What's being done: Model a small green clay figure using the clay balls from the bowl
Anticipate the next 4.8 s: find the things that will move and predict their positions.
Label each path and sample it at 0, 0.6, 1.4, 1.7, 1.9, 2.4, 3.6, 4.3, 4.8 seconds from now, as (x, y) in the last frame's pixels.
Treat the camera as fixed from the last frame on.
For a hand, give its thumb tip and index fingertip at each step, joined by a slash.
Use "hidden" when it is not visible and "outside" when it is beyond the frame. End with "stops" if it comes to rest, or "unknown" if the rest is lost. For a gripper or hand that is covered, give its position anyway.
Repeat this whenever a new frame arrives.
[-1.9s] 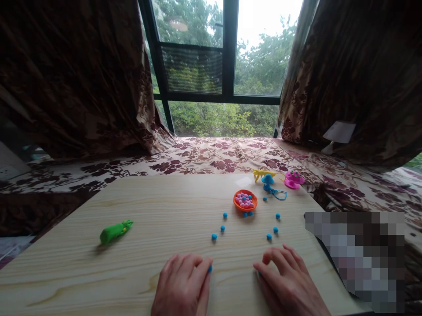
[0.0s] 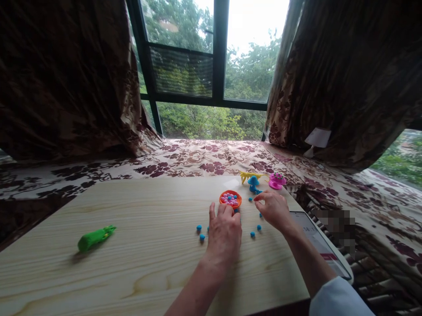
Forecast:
left hand: (239, 222)/(244, 222) (226, 244)/(231, 235) (218, 248)/(223, 241) (216, 251)/(221, 243) (216, 252)/(221, 243) (210, 263)/(215, 249) (198, 282)/(200, 262) (200, 279)/(202, 259) (200, 281)/(202, 259)
right hand: (257, 201)/(255, 201) (264, 198)/(261, 197) (237, 209)/(239, 210) (240, 210)/(241, 213) (240, 210)/(241, 211) (243, 230)/(241, 230) (242, 303)/(234, 277) (236, 299)/(231, 269) (240, 288)/(237, 259)

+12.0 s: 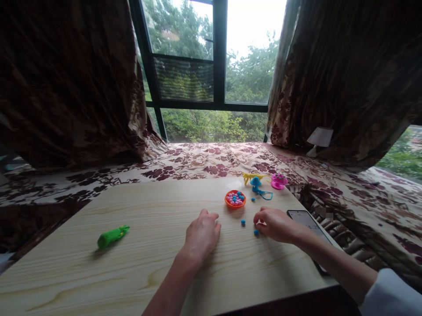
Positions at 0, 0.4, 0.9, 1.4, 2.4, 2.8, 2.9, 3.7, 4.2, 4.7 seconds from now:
blue clay ball: (216, 227) (218, 227) (217, 229) (226, 193) hidden hidden hidden hidden hidden hidden
left hand: (217, 225)/(218, 222) (215, 227)/(218, 228) (214, 229)/(218, 229) (229, 196)/(232, 194) (231, 194)/(235, 193) (225, 200)/(228, 198) (221, 217)/(222, 214) (233, 196)/(235, 195) (229, 195)/(232, 193) (236, 196)/(239, 193)
right hand: (260, 225)/(256, 225) (260, 231)/(258, 230) (263, 227)/(257, 227) (243, 196)/(239, 194) (240, 194)/(236, 193) (251, 205)/(245, 205) (254, 222)/(251, 219) (247, 200)/(243, 197) (244, 195)/(241, 196) (243, 193)/(239, 196)

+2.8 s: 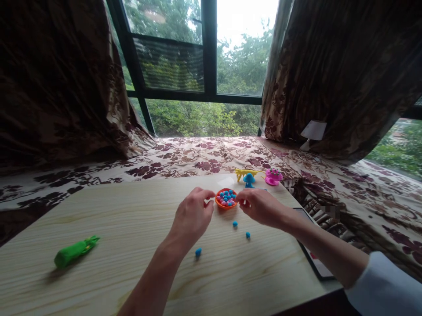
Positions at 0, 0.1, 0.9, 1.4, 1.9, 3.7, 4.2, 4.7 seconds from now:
green clay piece: (75, 251) (75, 251) (75, 251) (75, 251) (75, 251) (73, 254) (141, 257) (211, 261)
left hand: (212, 204)/(216, 200) (207, 225)/(208, 219) (223, 198)/(225, 196) (218, 197)/(222, 193) (226, 198)/(229, 194) (58, 264)/(63, 244) unknown
right hand: (242, 207)/(236, 207) (246, 226)/(243, 224) (239, 201)/(234, 198) (235, 195)/(231, 196) (233, 194)/(229, 197) unknown

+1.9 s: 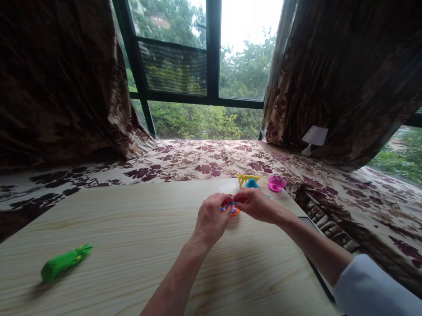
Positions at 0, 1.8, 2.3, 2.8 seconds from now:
green clay piece: (65, 262) (49, 272) (131, 275) (214, 278)
left hand: (230, 206)/(233, 202) (45, 280)/(53, 256) unknown

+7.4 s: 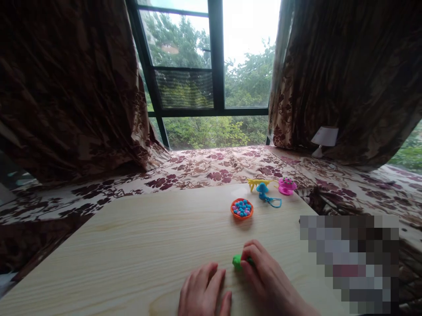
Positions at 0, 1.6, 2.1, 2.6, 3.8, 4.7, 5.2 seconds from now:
green clay piece: (240, 262) hidden hidden hidden (221, 314) (230, 250) (211, 254)
left hand: (227, 289)/(227, 271) (196, 277)/(197, 255) unknown
right hand: (247, 263)/(244, 267) (225, 295)/(211, 272) unknown

